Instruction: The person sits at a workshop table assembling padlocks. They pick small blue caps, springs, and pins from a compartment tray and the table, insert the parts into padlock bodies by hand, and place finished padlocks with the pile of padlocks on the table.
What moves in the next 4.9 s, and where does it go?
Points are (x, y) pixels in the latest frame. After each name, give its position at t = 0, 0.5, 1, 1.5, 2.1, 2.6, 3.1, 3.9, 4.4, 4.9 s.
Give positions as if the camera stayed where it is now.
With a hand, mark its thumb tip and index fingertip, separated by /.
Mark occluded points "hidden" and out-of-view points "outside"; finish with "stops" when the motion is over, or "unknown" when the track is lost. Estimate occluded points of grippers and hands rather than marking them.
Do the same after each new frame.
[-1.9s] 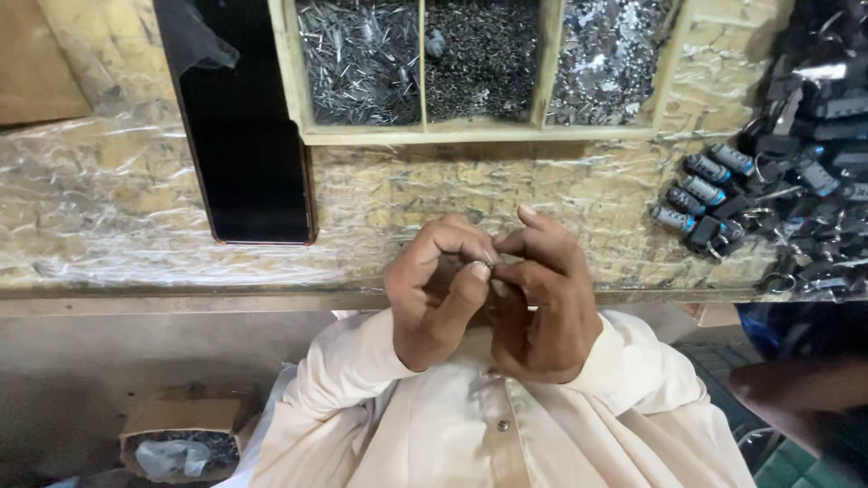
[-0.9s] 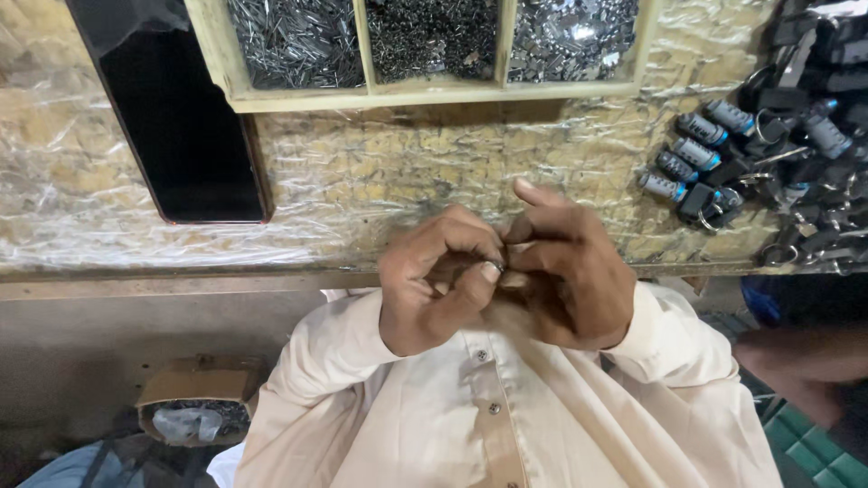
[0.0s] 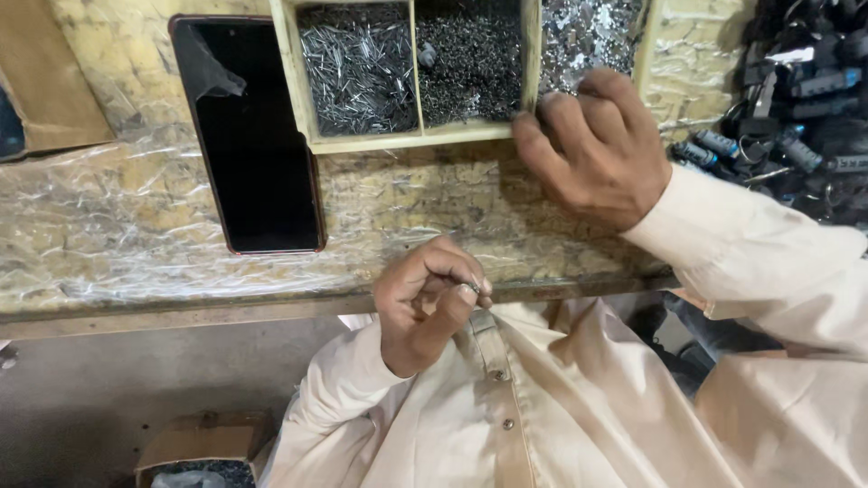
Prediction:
cream compartment tray: (468, 68) (479, 104) (489, 110) (504, 118) stops
small metal pin with spring: (476, 289) (493, 299) (496, 295) (498, 302) (508, 329) (519, 323) (519, 336) hidden hidden hidden
gray lock cylinder body: hidden hidden hidden hidden (550, 275) (540, 306) (529, 341) (536, 352) hidden hidden
small blue cap: hidden hidden hidden hidden hidden hidden hidden hidden (573, 265) (533, 298)
left hand: (463, 291)/(466, 286) (486, 300)/(489, 295) (488, 295)/(490, 289) (487, 300)/(489, 293) (496, 329)/(499, 325) (501, 325)/(505, 323) (505, 346)/(493, 339) (515, 355)/(517, 347) (485, 296)/(486, 288) (507, 297)/(510, 285)
right hand: (544, 141)/(533, 122) (542, 207)/(533, 197) (558, 219)/(549, 208) (492, 39)/(501, 0) (562, 296)/(561, 262) (543, 318)/(539, 286) (535, 341)/(527, 311) (715, 61)/(712, 24) (582, 241)/(556, 229) (545, 305)/(557, 276)

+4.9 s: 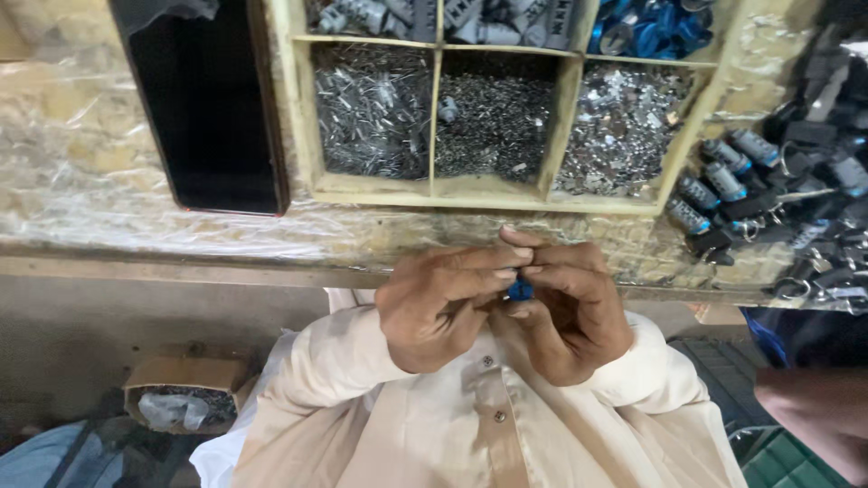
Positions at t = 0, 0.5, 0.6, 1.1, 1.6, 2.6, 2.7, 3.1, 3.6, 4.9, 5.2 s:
small blue cap: (518, 289) (525, 297) (527, 299) (535, 308) (522, 289) hidden hidden hidden hidden hidden hidden
black-headed key with ring: hidden hidden hidden (759, 127) (696, 299) hidden hidden hidden hidden hidden hidden
left hand: (490, 284)/(493, 275) (496, 348)/(517, 307) (489, 353)/(507, 326) (495, 307)/(505, 289) (507, 291)/(522, 269) (512, 308)/(498, 218) (505, 310)/(494, 228) (482, 293)/(479, 262) (497, 378)/(512, 353) (396, 202)/(402, 188) (406, 202)/(404, 197)
right hand: (531, 295)/(549, 268) (514, 364)/(542, 384) (521, 335)/(532, 333) (735, 186)/(765, 169) (642, 317)/(650, 287) unknown

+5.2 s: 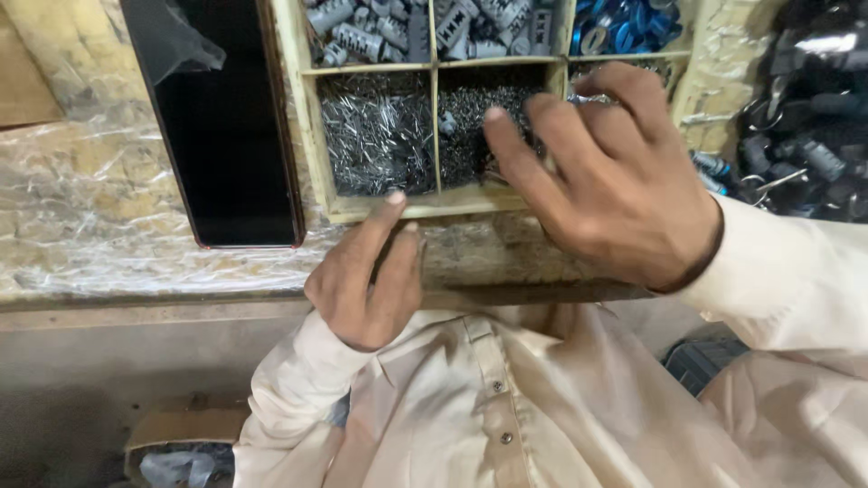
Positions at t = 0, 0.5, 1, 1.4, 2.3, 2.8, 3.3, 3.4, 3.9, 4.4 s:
clump of tiny springs: hidden hidden hidden hidden hidden (508, 110) (523, 96) (534, 99) (550, 264) (473, 240)
left hand: (411, 227)/(409, 222) (425, 234)/(419, 230) (411, 223)/(414, 215) (404, 213)/(407, 207) (416, 218)/(419, 206) (417, 220)/(424, 205) (446, 203)/(441, 191) (446, 206)/(439, 195) (443, 202)/(435, 197) (441, 273)/(434, 266)
right hand: (546, 159)/(511, 113) (507, 166)/(475, 109) (489, 152)/(484, 113) (476, 143)/(478, 114) (530, 133)/(500, 92) (532, 120)/(505, 85) (530, 99)/(523, 75) (537, 103)/(527, 76) (561, 257)/(541, 232) (501, 266)/(480, 221)

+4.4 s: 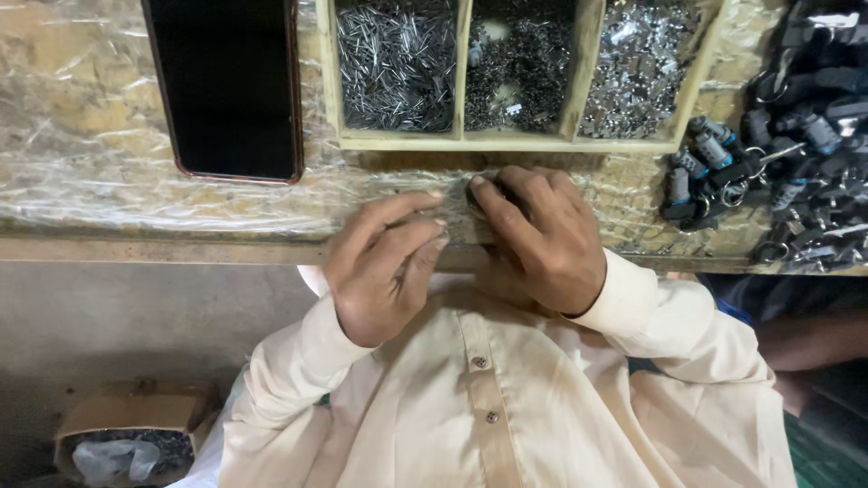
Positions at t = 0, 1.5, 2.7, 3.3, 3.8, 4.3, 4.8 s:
thin metal pin: hidden (461, 291) (486, 295) (483, 317) (480, 302) (513, 290) (514, 285)
tiny metal lock plate: hidden hidden hidden hidden hidden (543, 283) (526, 286)
left hand: (439, 235)/(435, 224) (453, 292)/(455, 286) (476, 295)/(475, 286) (473, 321)/(477, 313) (477, 301)/(481, 289) (508, 291)/(501, 283) (503, 290)/(503, 286)
right hand: (498, 235)/(484, 182) (552, 233)/(561, 209) (562, 215)/(552, 188) (575, 252)/(584, 236) (557, 239)/(569, 232) (539, 289)/(539, 277) (535, 279)/(536, 269)

